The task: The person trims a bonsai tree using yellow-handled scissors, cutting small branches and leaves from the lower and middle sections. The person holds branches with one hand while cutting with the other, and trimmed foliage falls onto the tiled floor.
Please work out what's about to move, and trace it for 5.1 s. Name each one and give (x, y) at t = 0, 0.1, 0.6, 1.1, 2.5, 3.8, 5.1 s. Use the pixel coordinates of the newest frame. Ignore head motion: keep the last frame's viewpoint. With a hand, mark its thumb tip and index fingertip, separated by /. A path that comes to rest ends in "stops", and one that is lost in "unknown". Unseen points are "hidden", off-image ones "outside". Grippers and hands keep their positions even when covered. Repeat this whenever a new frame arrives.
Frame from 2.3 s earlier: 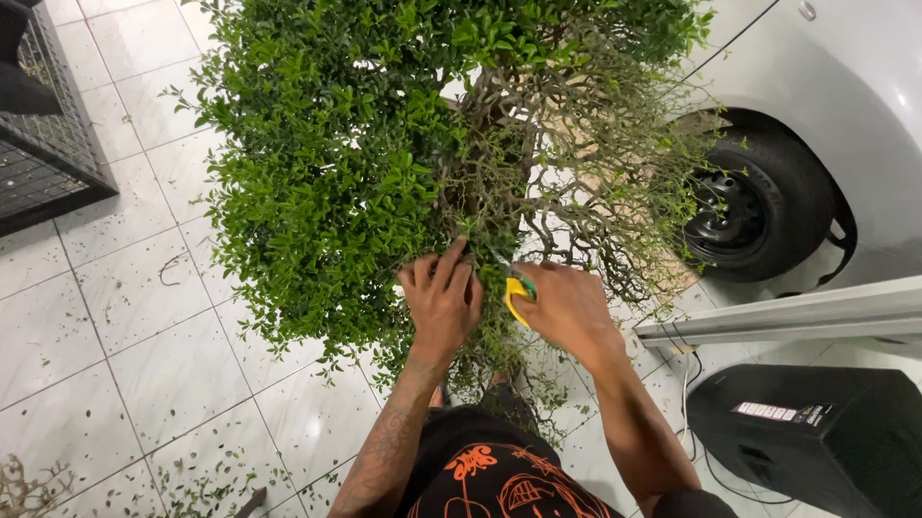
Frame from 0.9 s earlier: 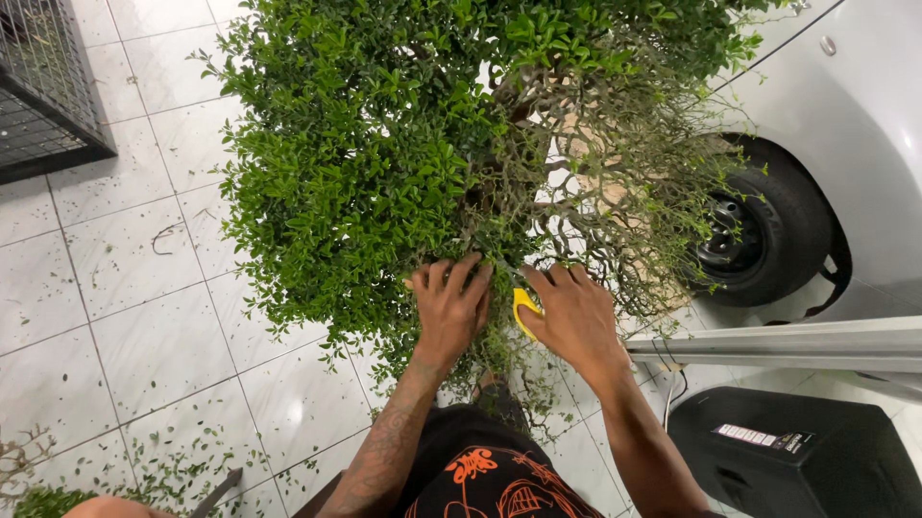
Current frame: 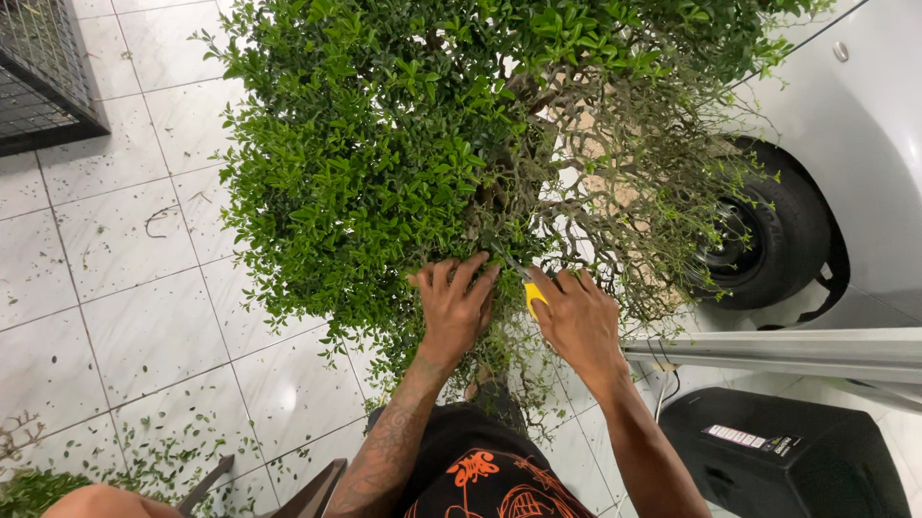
yellow and green handled scissors: (529, 285) (530, 284) (530, 287) (531, 289) (555, 323) (532, 326) (541, 320)
left hand: (488, 276)/(494, 269) (487, 276)/(494, 270) (487, 277)/(493, 270) (486, 275)/(491, 269) (486, 256)/(486, 246) (506, 253)/(504, 253) (504, 266)/(502, 245)
right hand: (533, 298)/(531, 273) (534, 300)/(533, 276) (528, 301)/(533, 271) (527, 302)/(533, 276) (561, 342)/(547, 307) (530, 342)/(514, 326) (533, 345)/(543, 306)

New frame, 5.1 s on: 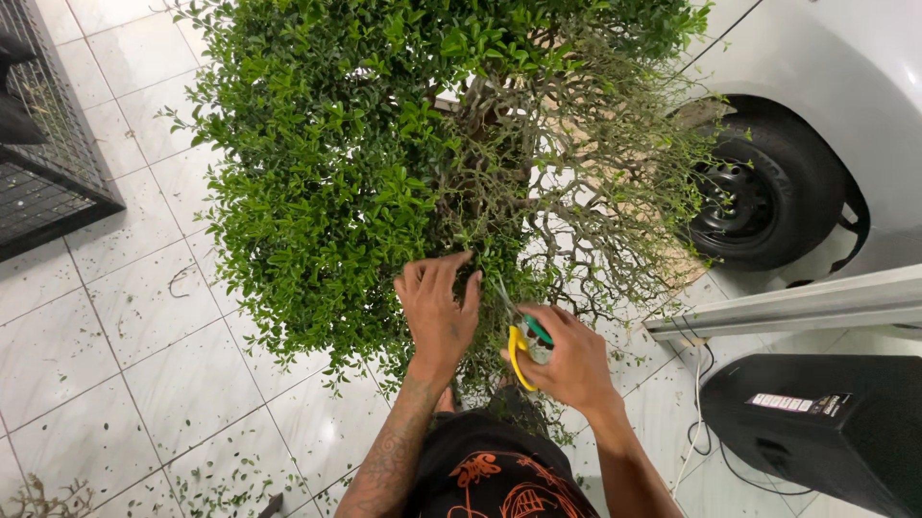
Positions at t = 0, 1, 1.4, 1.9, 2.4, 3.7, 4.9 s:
yellow and green handled scissors: (519, 319) (524, 294) (524, 295) (518, 292) (518, 291) (525, 289) (523, 284)
left hand: (475, 273)/(468, 254) (483, 296)/(483, 264) (485, 302)/(486, 257) stops
right hand: (514, 345)/(518, 305) (522, 313)/(519, 284) (524, 316)/(524, 285) (510, 300)/(506, 292) (515, 286)/(504, 293) (538, 269)/(516, 294) (538, 270)/(502, 280)

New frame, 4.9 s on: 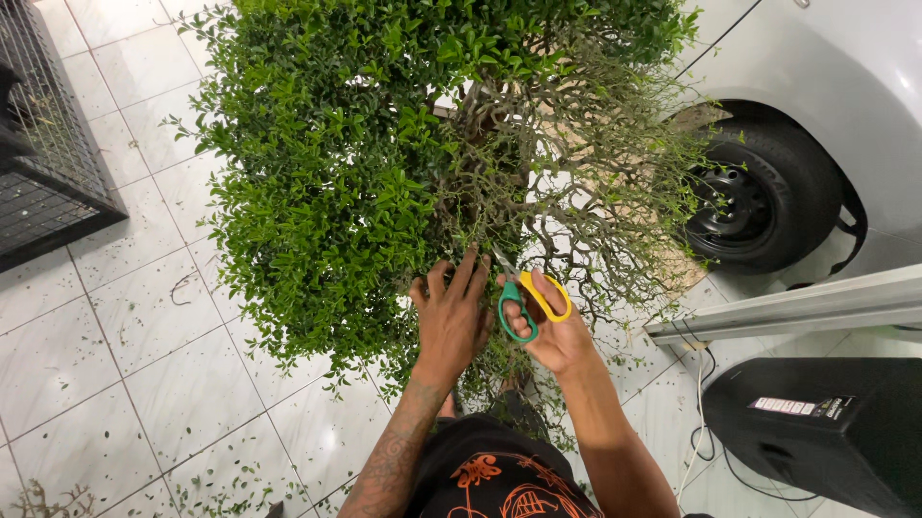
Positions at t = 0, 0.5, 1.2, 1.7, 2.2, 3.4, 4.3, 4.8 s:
yellow and green handled scissors: (521, 286) (517, 283) (524, 303) (524, 311) (519, 300) (533, 303) stops
left hand: (483, 310)/(486, 261) (485, 309)/(485, 260) (491, 304)/(493, 265) (496, 303)/(490, 273) (497, 302)/(493, 274) (494, 298)/(486, 273) (504, 298)/(500, 273) (502, 302)/(498, 275)
right hand: (536, 271)/(501, 282) (528, 269)/(498, 278) (521, 302)/(512, 301) (521, 330)/(525, 301) (518, 322)/(533, 290) (542, 321)/(539, 296) (537, 321)/(546, 287) (548, 308)/(544, 282)

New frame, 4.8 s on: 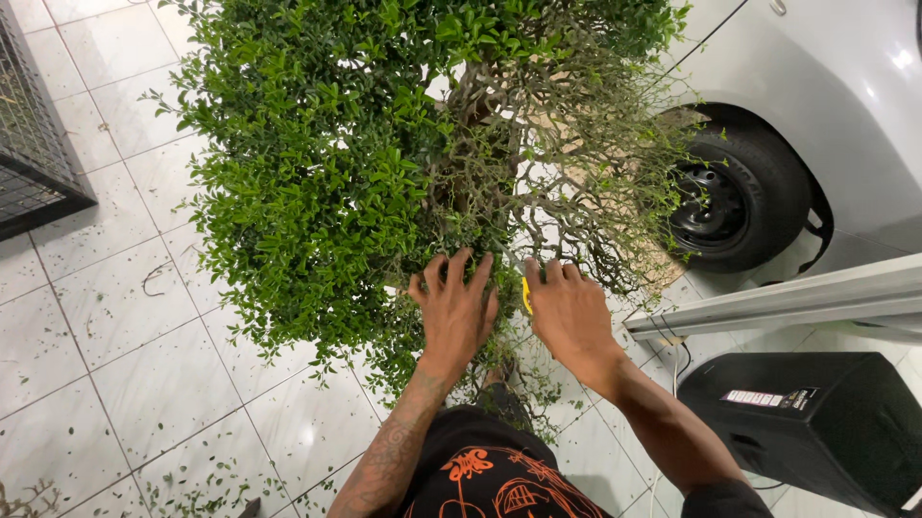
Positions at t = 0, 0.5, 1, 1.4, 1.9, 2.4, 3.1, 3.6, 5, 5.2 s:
yellow and green handled scissors: (526, 285) (541, 303) (542, 312) (542, 314) (534, 305) (527, 290) (561, 282) (542, 260) stops
left hand: (492, 288)/(489, 261) (507, 263)/(489, 246) (498, 244)/(499, 245) (500, 260)/(499, 266) (494, 249)/(484, 247) (480, 258)/(479, 258) (496, 263)/(496, 241) (487, 284)/(498, 252) stops
right hand: (537, 295)/(533, 269) (545, 322)/(541, 291) (546, 333)/(538, 298) (545, 333)/(536, 296) (532, 317)/(524, 299) (522, 299)/(525, 307) (567, 298)/(562, 269) (550, 274)/(545, 251) (546, 267)/(532, 247) (548, 267)/(534, 247)

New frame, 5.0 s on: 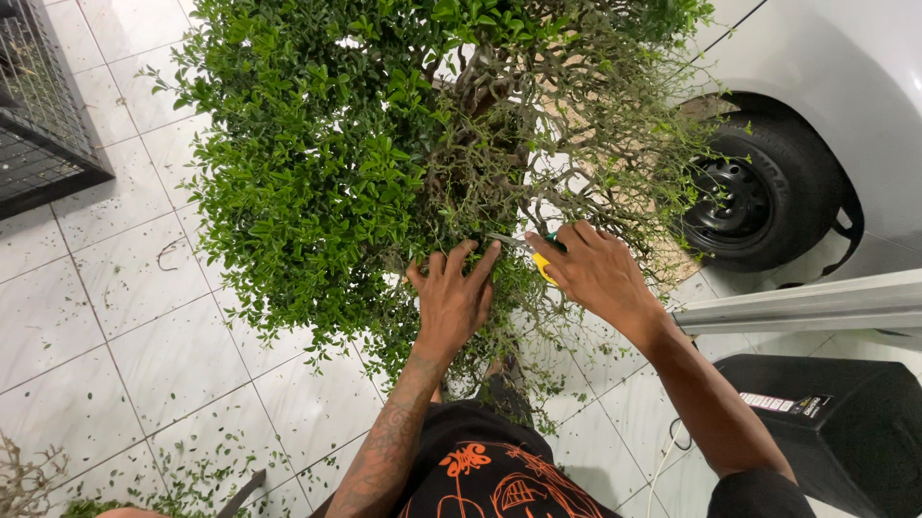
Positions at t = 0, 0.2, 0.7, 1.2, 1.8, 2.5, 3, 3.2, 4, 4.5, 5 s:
yellow and green handled scissors: (537, 253) (536, 254) (535, 253) (542, 252) (533, 263) (534, 265) (524, 267) (522, 269) (527, 267) (518, 270) (520, 274)
right hand: (546, 264)/(533, 242) (548, 263)/(535, 242) (546, 264)/(533, 241) (548, 266)/(541, 240) (541, 278)/(538, 261) (522, 254)/(520, 276) (507, 254)/(519, 274) (508, 261)/(514, 274) (514, 258)/(519, 273) (515, 283)/(528, 266) (521, 284)/(529, 265)

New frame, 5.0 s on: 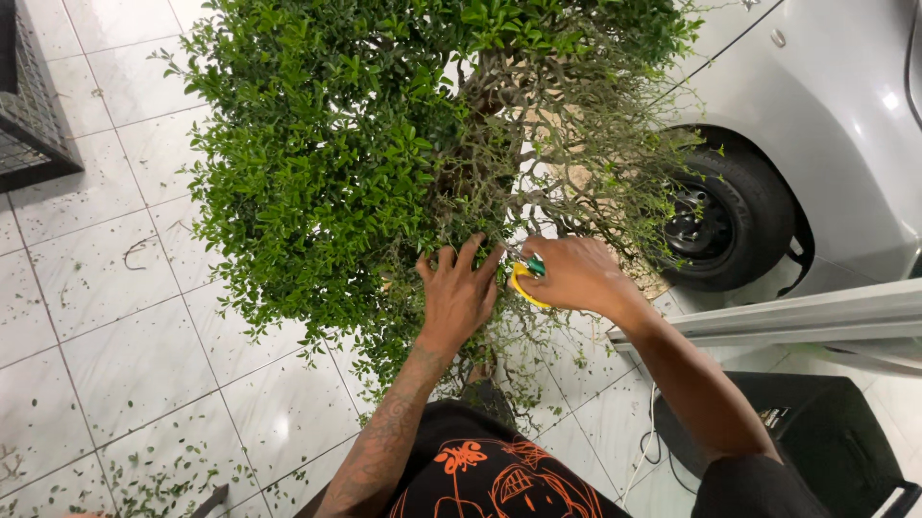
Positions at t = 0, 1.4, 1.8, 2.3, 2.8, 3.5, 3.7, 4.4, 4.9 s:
yellow and green handled scissors: (521, 269) (543, 300) (559, 298) (598, 310) (641, 309) (554, 279) (546, 277) (536, 272) (536, 266)
left hand: (489, 273)/(498, 248) (482, 223)/(482, 222) (490, 209)/(483, 221) (514, 233)/(512, 210) (595, 328)/(579, 334) (509, 267)/(508, 246) (501, 268)/(502, 248) (498, 260)/(499, 243) (502, 254)/(499, 242)
right hand: (523, 278)/(529, 262) (547, 317)/(540, 297) (559, 318)/(551, 295) (603, 329)/(589, 306) (638, 331)/(630, 303) (557, 294)/(557, 266) (550, 292)/(556, 262) (542, 290)/(547, 257) (543, 278)/(545, 249)

